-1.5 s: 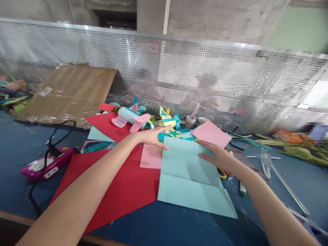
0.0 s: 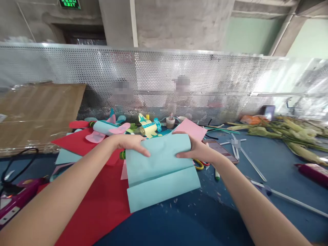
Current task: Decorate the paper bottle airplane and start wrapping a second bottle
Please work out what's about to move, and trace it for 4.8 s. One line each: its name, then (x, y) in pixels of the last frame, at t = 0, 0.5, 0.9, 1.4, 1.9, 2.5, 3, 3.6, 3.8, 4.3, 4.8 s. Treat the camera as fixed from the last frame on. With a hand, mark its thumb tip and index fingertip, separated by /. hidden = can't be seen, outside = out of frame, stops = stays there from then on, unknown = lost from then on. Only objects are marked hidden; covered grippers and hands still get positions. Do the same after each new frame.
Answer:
light blue paper sheet: (161, 169) (165, 140) (178, 135) (174, 125) (172, 132) (166, 140) (164, 144) (162, 141) (163, 142) (163, 145) (162, 142)
green plastic bottle: hidden hidden (173, 124) (171, 134) (170, 139) (163, 148) (160, 147) (156, 145) (159, 146) stops
left hand: (150, 157)/(151, 149) (159, 145)/(150, 132) (157, 137)/(159, 122) (156, 142)/(158, 128) (149, 140)/(159, 130) (143, 140)/(154, 139) (144, 145)/(150, 145) (143, 144)/(152, 139) (145, 148)/(154, 140) (146, 152)/(152, 143) (147, 150)/(149, 141)
right hand: (176, 157)/(172, 135) (181, 136)/(190, 126) (185, 125)/(177, 123) (198, 123)/(177, 124) (192, 131)/(173, 133) (189, 148)/(181, 146) (183, 163)/(170, 139) (180, 152)/(170, 140) (181, 153)/(171, 140) (178, 154)/(170, 141) unknown

